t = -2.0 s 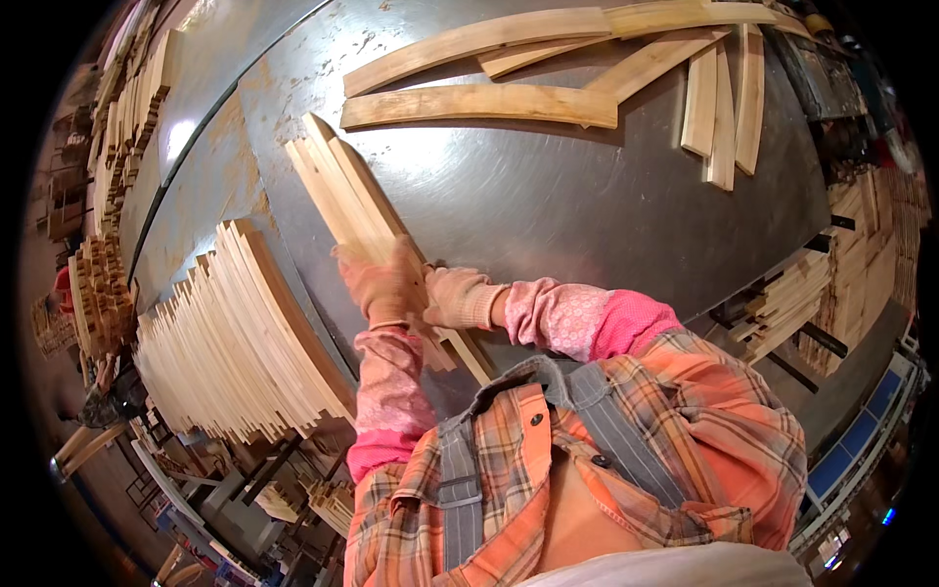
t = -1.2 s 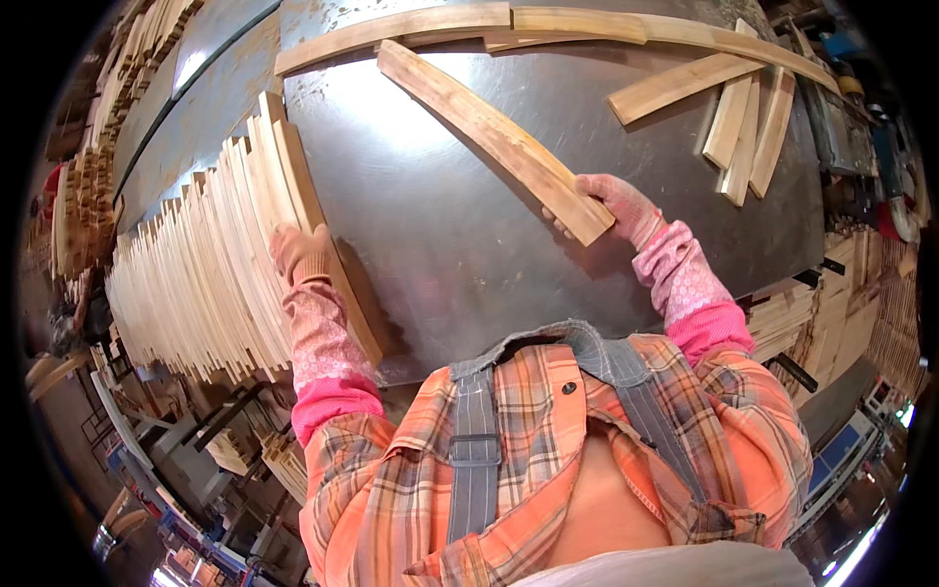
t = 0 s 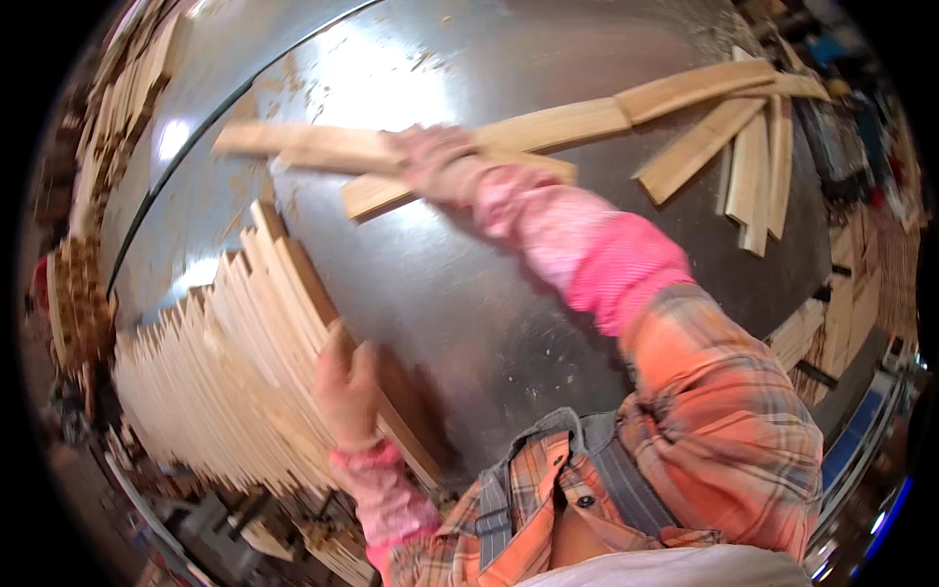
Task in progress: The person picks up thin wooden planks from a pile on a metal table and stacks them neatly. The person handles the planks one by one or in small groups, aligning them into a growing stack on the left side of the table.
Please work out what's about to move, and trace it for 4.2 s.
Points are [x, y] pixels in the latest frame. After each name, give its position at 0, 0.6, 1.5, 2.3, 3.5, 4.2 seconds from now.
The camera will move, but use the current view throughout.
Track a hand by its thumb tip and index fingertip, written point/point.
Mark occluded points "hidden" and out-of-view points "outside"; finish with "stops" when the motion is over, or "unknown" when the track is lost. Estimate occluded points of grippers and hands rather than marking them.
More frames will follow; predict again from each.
pair of curved wooden planks: [384, 151] [517, 138] [463, 241] [338, 327] [348, 347] [348, 347]
curved wooden plank: [491, 142] [491, 142] [546, 284] [379, 332] stops
curved wooden plank: hidden hidden [646, 52] [646, 52] [575, 203] [607, 265]
curved wooden plank: hidden hidden hidden [622, 80] [625, 238] [667, 236]
left hand: [361, 351]/[337, 330] [560, 252]/[562, 260] [504, 267]/[470, 267] [385, 374]/[339, 373] [398, 353]/[353, 349] [578, 310]/[541, 276]
right hand: [400, 174]/[387, 142] [621, 175]/[623, 141] [551, 331]/[546, 298] [427, 408]/[421, 374] [537, 238]/[546, 187] [639, 299]/[680, 248]

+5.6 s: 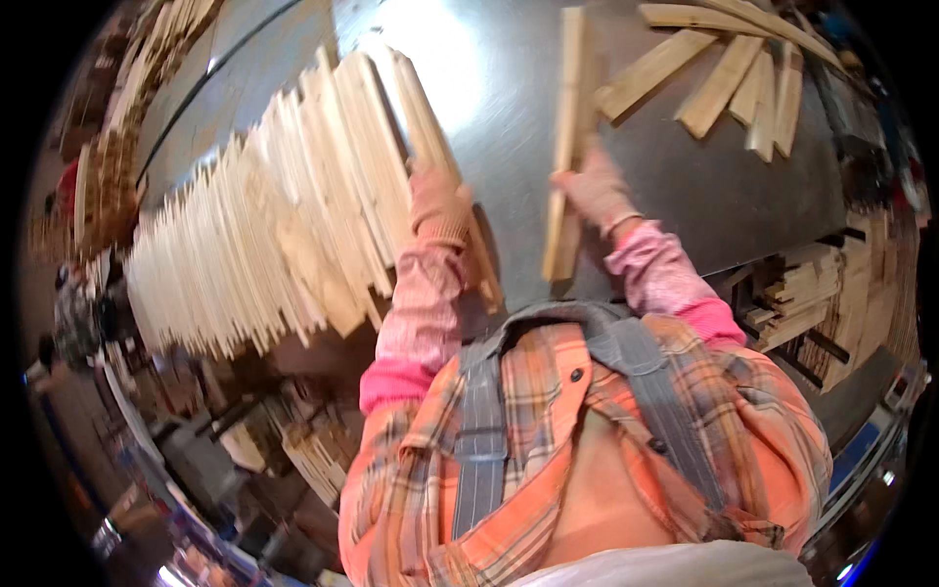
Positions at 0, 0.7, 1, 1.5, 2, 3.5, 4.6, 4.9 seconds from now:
curved wooden plank: [566, 147] [689, 60] [689, 60] [689, 60] [614, 93] [499, 148] hidden hidden
bunch of curved wooden planks: [712, 19] [712, 19] [712, 19] [690, 2] [599, 67] [501, 146] [468, 188] [468, 188]
curved wooden plank: [748, 88] [748, 88] [748, 88] [748, 88] [636, 93] [620, 49] [597, 41] [609, 60]
pair of curved wooden planks: [776, 100] [776, 100] [776, 104] [738, 91] [645, 59] [649, 50] stops
left hand: [465, 192]/[425, 166] [493, 81]/[467, 60] outside [581, 32]/[543, 26] [594, 160]/[575, 142] [515, 188]/[470, 178] [556, 196]/[519, 162] [606, 255]/[587, 221]
right hand: [556, 177]/[578, 147] [627, 49]/[630, 43] [779, 96]/[790, 108] [726, 84]/[754, 89] [640, 83]/[653, 61] [523, 218]/[521, 202] [625, 112]/[645, 81] [638, 134]/[644, 104]

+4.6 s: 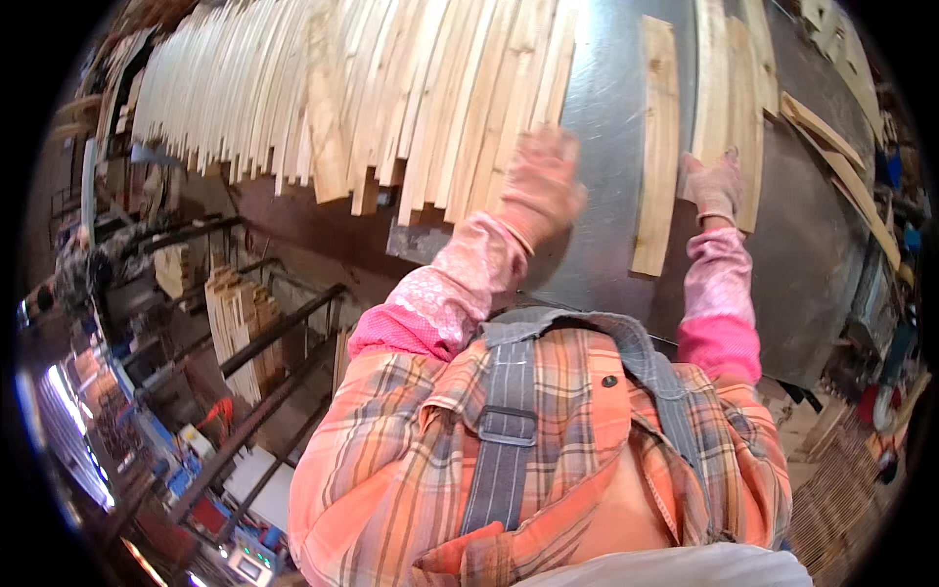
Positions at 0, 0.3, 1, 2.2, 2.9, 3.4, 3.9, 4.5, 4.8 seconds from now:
curved wooden plank: [656, 144] [656, 144] [552, 136] hidden hidden hidden hidden hidden hidden
curved wooden plank: [710, 88] [709, 109] [597, 144] hidden hidden hidden hidden hidden hidden
pair of curved wooden planks: [745, 117] [745, 117] [745, 117] [691, 165] [668, 128] [579, 161] [552, 148] hidden hidden
curved wooden plank: hidden hidden hidden hidden hidden [676, 2] [676, 2] [684, 44] [702, 105]
pair of curved wooden planks: hidden hidden hidden hidden hidden [774, 96] [737, 83] [757, 197] [724, 211]
left hand: [579, 186]/[567, 136] [590, 266]/[594, 226] [593, 160]/[595, 109] [582, 136]/[590, 102] [502, 60]/[507, 55] [596, 157]/[596, 107] [574, 69]/[564, 31] [684, 98]/[680, 46] [692, 169]/[692, 145]
right hand: [690, 161]/[725, 150] [688, 186]/[711, 167] [579, 221]/[602, 185] [687, 217]/[716, 193] [638, 180]/[680, 166] [602, 236]/[612, 210] [740, 54]/[755, 54] [769, 191]/[777, 176] [756, 265]/[761, 278]

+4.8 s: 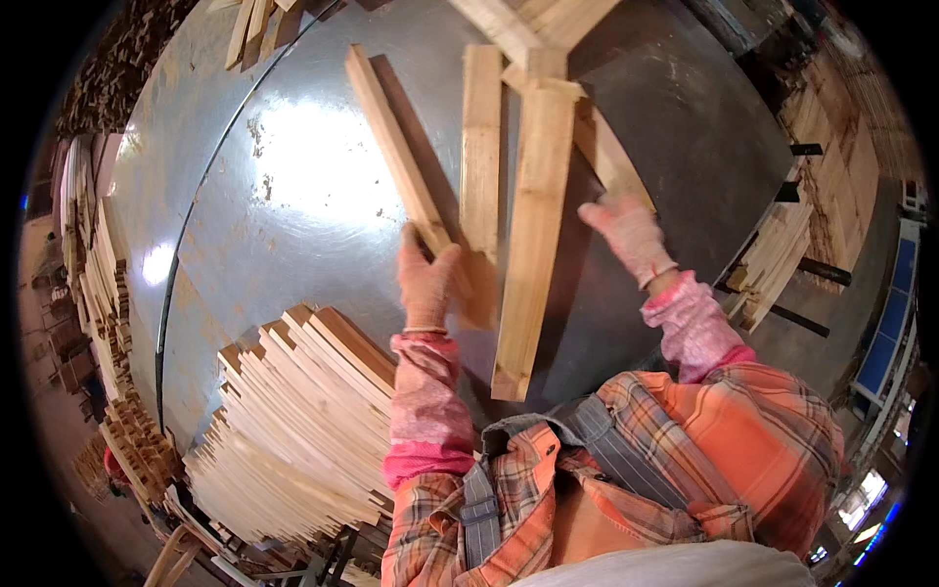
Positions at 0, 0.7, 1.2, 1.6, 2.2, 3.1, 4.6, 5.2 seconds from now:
curved plank with brown grain: [306, 495] [306, 495] [306, 495] [306, 495] [306, 495] [310, 477] outside [387, 569]
curved wooden plank: [403, 164] [444, 297] [427, 369] [449, 390] [449, 390] hidden hidden hidden
pair of curved wooden planks: [511, 213] [480, 297] [437, 378] [432, 409] [432, 409] [432, 409] hidden hidden
curved wooden plank: [609, 154] [464, 353] [464, 353] [464, 353] [464, 353] [464, 353] hidden hidden
pinkish wooden plank: hidden hidden hidden hidden [403, 415] [326, 469] hidden hidden
left hand: [448, 247]/[428, 226] [516, 383]/[506, 348] [509, 438]/[498, 437] [509, 482]/[508, 478] [498, 477]/[501, 469] [369, 491]/[363, 493] outside [405, 567]/[404, 565]
right hand: [585, 200]/[611, 181] [520, 341]/[520, 291] [466, 388]/[459, 351] [309, 332]/[293, 309] [304, 346]/[287, 323] [395, 483]/[409, 469] [389, 539]/[380, 525] [386, 526]/[382, 513]

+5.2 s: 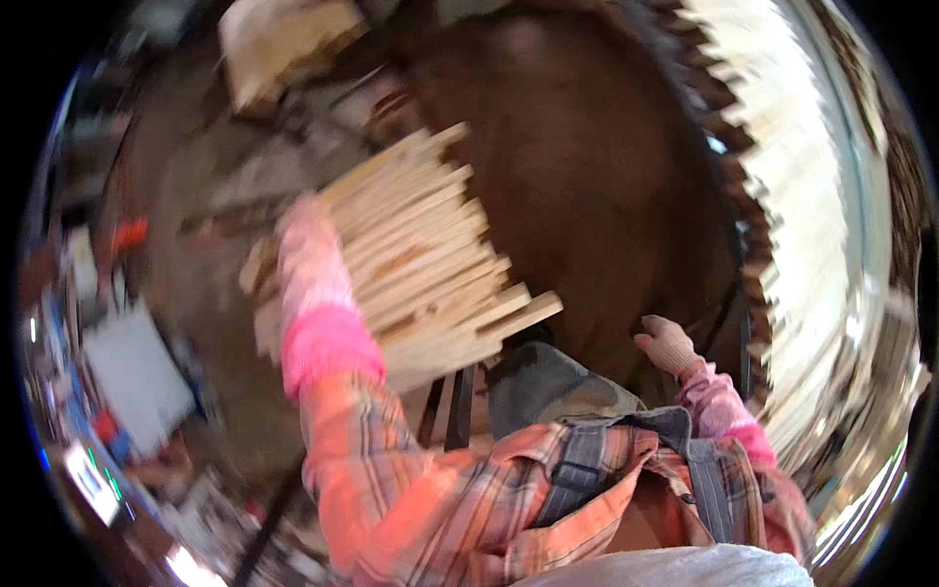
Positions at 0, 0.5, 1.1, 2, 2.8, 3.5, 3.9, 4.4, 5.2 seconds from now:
curved wooden plank: hidden hidden [785, 434] [755, 435] hidden hidden hidden hidden hidden
long row of wooden planks: [800, 220] [800, 220] [800, 220] [769, 316] [803, 273] [816, 258] [847, 267] stops
curved wooden plank: [810, 439] [810, 439] [810, 439] [810, 439] [810, 439] [810, 439] [811, 438] [806, 406] [813, 380]
left hand: [322, 222]/[317, 212] [470, 151]/[469, 116] [742, 440]/[750, 418] [755, 412]/[758, 386] [756, 397]/[743, 388] [806, 346]/[809, 316] [822, 404]/[830, 390] [799, 417]/[797, 410] [810, 391]/[819, 369]
right hand: [639, 337]/[647, 323] [706, 362]/[709, 351] [780, 459]/[782, 460] [786, 427]/[774, 427] [794, 404]/[789, 407] [809, 388]/[801, 379] [802, 453]/[808, 448] [811, 433]/[817, 423] [842, 413]/[840, 414]

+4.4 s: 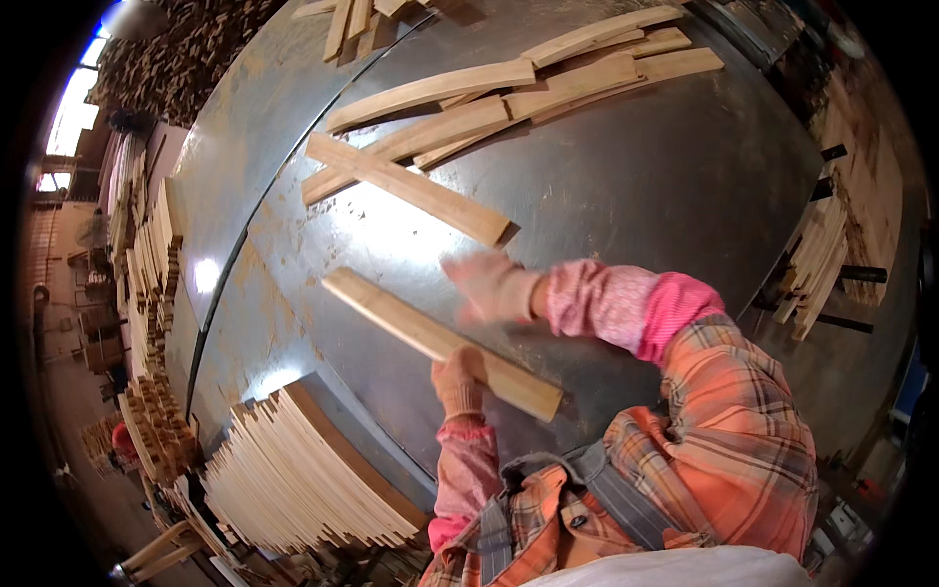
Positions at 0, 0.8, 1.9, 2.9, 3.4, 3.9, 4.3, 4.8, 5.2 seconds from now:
curved wooden plank: [437, 340] [403, 342] [403, 408] [356, 448] [358, 448] hidden hidden hidden hidden
pair of curved wooden planks: [408, 186] [446, 90] [416, 353] [371, 443] [374, 438] hidden hidden hidden hidden
curved wooden plank: [599, 32] [599, 32] [599, 32] [599, 32] [589, 150] [538, 322] [471, 361] [400, 396] [400, 425]
curved wooden plank: [403, 147] [403, 147] [403, 147] [403, 147] [403, 147] [403, 147] [403, 147] [549, 300] [473, 352]
left hand: [459, 344]/[457, 341] [417, 342]/[387, 337] [422, 405]/[399, 397] [382, 456]/[360, 460] [389, 456]/[371, 460] [419, 422]/[401, 406] [511, 384]/[500, 376] [453, 422]/[406, 413] [442, 428]/[428, 425]
right hand: [462, 317]/[453, 269] [439, 82]/[451, 66] [486, 396]/[478, 352] [518, 345]/[535, 312] [639, 239]/[655, 218] [589, 398]/[592, 375] [527, 442]/[532, 408] [570, 332]/[549, 291] [452, 379]/[459, 377]

